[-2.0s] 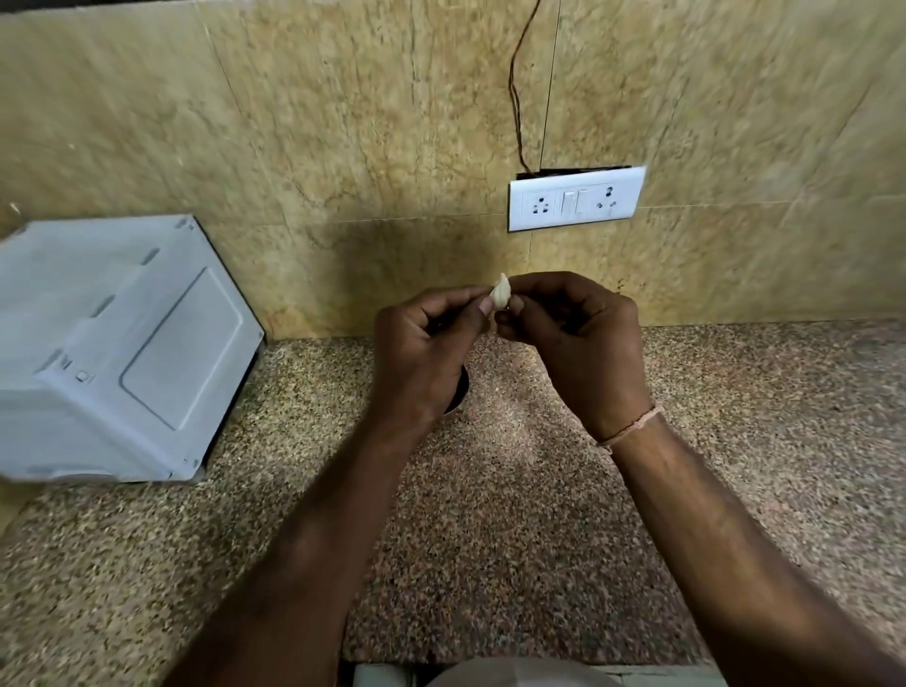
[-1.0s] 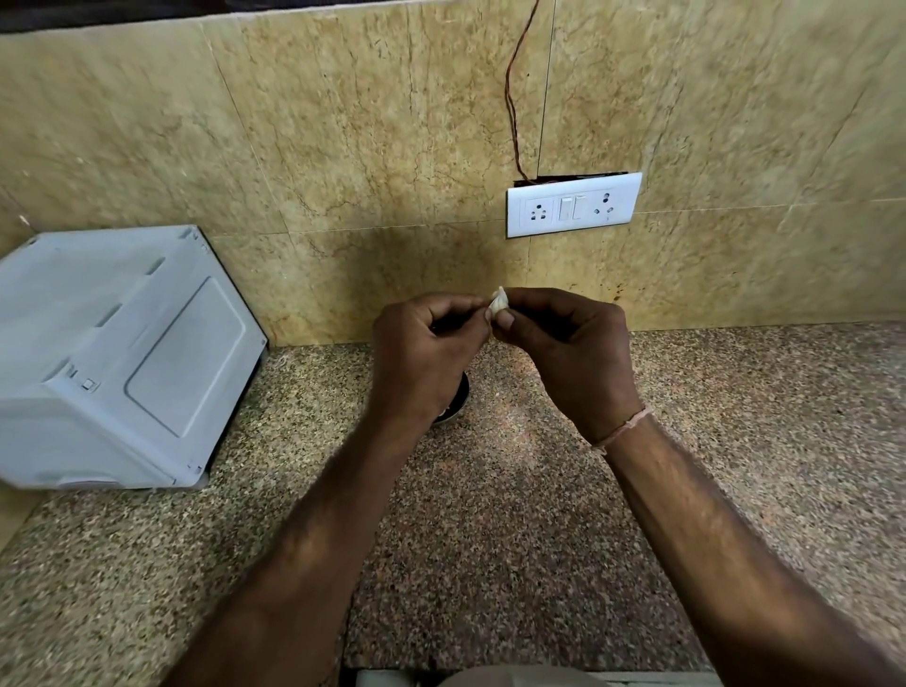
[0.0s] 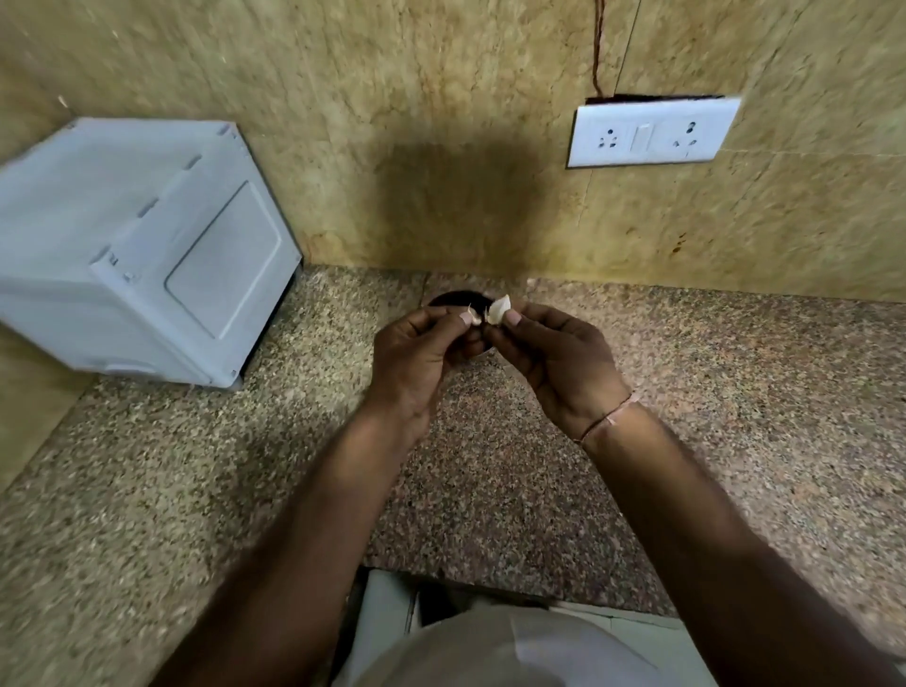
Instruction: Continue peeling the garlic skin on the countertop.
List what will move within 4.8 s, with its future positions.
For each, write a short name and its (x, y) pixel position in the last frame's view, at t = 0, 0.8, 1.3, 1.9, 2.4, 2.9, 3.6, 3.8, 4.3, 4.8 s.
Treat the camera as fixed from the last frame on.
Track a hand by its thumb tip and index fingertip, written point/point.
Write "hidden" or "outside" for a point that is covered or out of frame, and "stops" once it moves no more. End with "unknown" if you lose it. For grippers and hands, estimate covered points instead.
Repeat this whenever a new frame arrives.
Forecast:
larger unpeeled garlic piece: (498, 309) (435, 455) (433, 453) (433, 453) (433, 453) (433, 453) hidden hidden hidden hidden
small garlic clove: (471, 316) (476, 423) (478, 468) (480, 468) (479, 467) (481, 466) (482, 451) (482, 450) (486, 447) (494, 448)
left hand: (465, 319)/(469, 317) (421, 484)/(425, 490) (471, 477)/(472, 469) (467, 479)/(469, 485) (463, 477)/(467, 484) (472, 473)/(471, 478) (478, 455)/(482, 458) (479, 454)/(483, 458) (477, 449)/(478, 454) (481, 456)/(485, 453)
right hand: (511, 323)/(500, 316) (457, 468)/(446, 453) (484, 469)/(483, 461) (493, 460)/(484, 457) (493, 461)/(487, 464) (494, 463)/(489, 461) (489, 455)/(490, 448) (491, 455)/(488, 443) (504, 447)/(501, 441) (501, 452)/(499, 443)

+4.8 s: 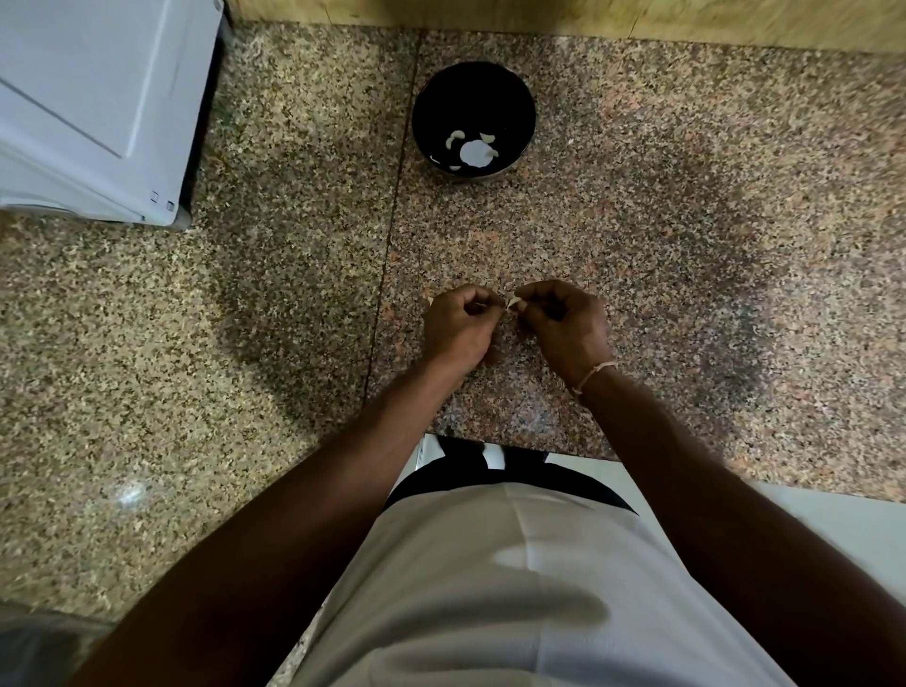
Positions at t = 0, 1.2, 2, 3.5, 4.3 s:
small garlic clove: (512, 302) (506, 301) (504, 306) (523, 308) (477, 269)
left hand: (495, 311)/(501, 307) (492, 308)/(496, 313) (494, 315)/(495, 312) (487, 325)/(497, 314) (465, 316)/(470, 312)
right hand: (521, 307)/(519, 296) (518, 304)/(514, 295) (517, 312)/(509, 294) (534, 302)/(530, 313) (481, 263)/(482, 269)

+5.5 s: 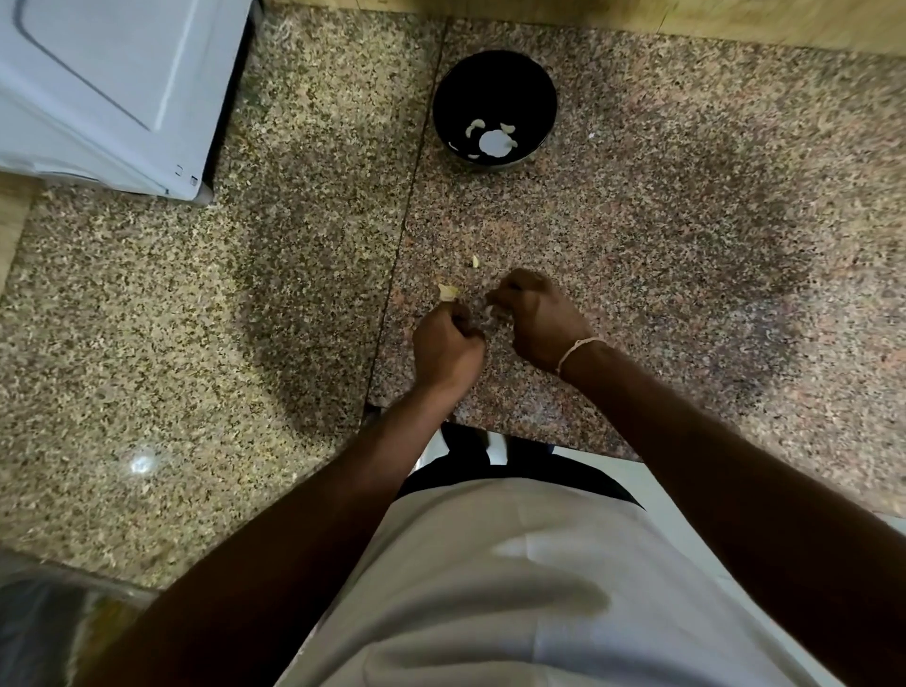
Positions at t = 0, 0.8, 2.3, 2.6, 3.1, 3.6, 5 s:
bits of papery garlic skin: (500, 277) (500, 277) hidden hidden (563, 327) (570, 328) (561, 338)
left hand: (470, 333)/(471, 318) (469, 348)/(475, 328) (467, 344)/(474, 329) (479, 342)/(482, 331) (507, 346)/(510, 334) (523, 315)/(525, 316) (526, 321)/(525, 319)
right hand: (527, 314)/(501, 301) (532, 311)/(524, 294) (503, 332)/(501, 333) (522, 338)/(522, 334) (565, 330)/(565, 322) (572, 333)/(583, 331) (564, 344)/(573, 342)

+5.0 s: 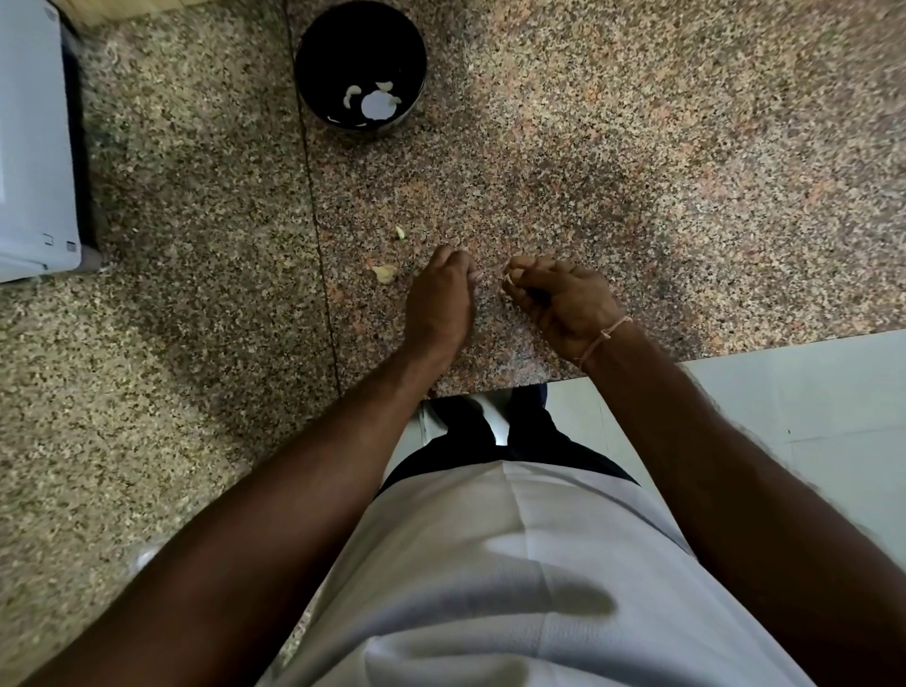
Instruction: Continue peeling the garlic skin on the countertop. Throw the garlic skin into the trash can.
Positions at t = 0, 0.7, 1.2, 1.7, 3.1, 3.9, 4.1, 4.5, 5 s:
bits of papery garlic skin: (508, 276) (467, 331) (461, 557) outside outside hidden hidden hidden hidden
left hand: (471, 273)/(470, 271) (447, 346)/(450, 356) (467, 600)/(471, 603) outside outside outside outside outside outside
right hand: (514, 282)/(521, 275) (473, 329)/(467, 321) (470, 561)/(455, 564) outside (493, 681)/outside (501, 685)/outside (499, 686)/outside outside outside

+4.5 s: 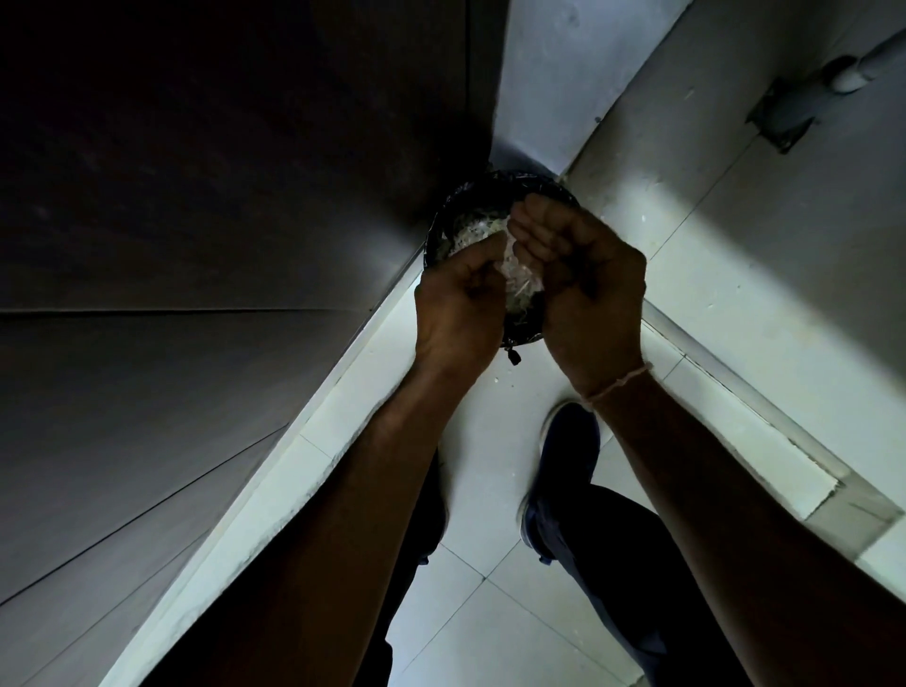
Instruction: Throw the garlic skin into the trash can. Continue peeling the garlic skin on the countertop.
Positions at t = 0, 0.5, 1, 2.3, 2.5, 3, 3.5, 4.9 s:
left hand: (485, 280)/(501, 247) (487, 260)/(500, 244) (479, 263)/(495, 251) (498, 264)/(505, 253) (509, 268)/(513, 250) (494, 266)/(501, 255) (555, 324)/(618, 403) unknown
right hand: (537, 266)/(530, 213) (535, 285)/(519, 233) (536, 282)/(527, 234) (529, 259)/(516, 242) (533, 256)/(525, 237) (517, 213)/(519, 198) outside/(840, 189) unknown

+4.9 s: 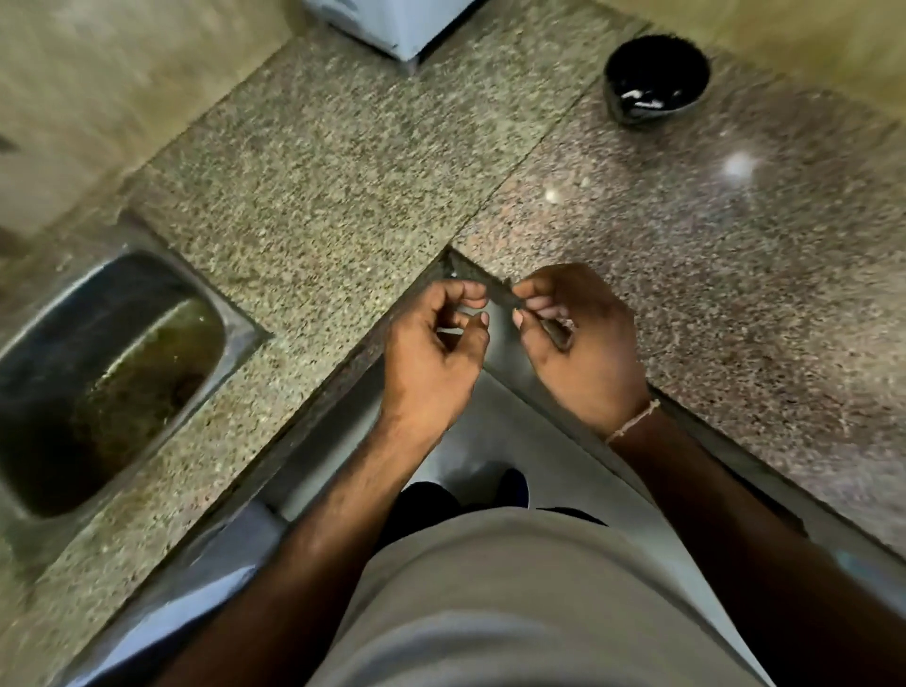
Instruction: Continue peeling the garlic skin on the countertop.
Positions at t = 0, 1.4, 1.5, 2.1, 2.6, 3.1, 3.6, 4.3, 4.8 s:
larger unpeeled garlic piece: (552, 195) (552, 195) (552, 195) (552, 195) (552, 195) (554, 194) (582, 155) (692, 38) outside
small garlic clove: hidden (581, 196) (581, 199) (624, 140) (662, 89) (662, 89) (662, 89) (662, 89) hidden
left hand: (476, 320)/(477, 293) (586, 167)/(591, 171) (585, 166)/(586, 173) (650, 69)/(649, 74) (599, 118)/(603, 111) (536, 194)/(547, 186) (571, 156)/(577, 148) (679, 27)/(691, 18) outside
right hand: (533, 310)/(529, 290) (616, 161)/(626, 150) (616, 159)/(624, 150) (660, 90)/(678, 72) (637, 116)/(648, 102) (563, 188)/(567, 177) (591, 152)/(598, 144) (704, 30)/(704, 33) (732, 3)/outside

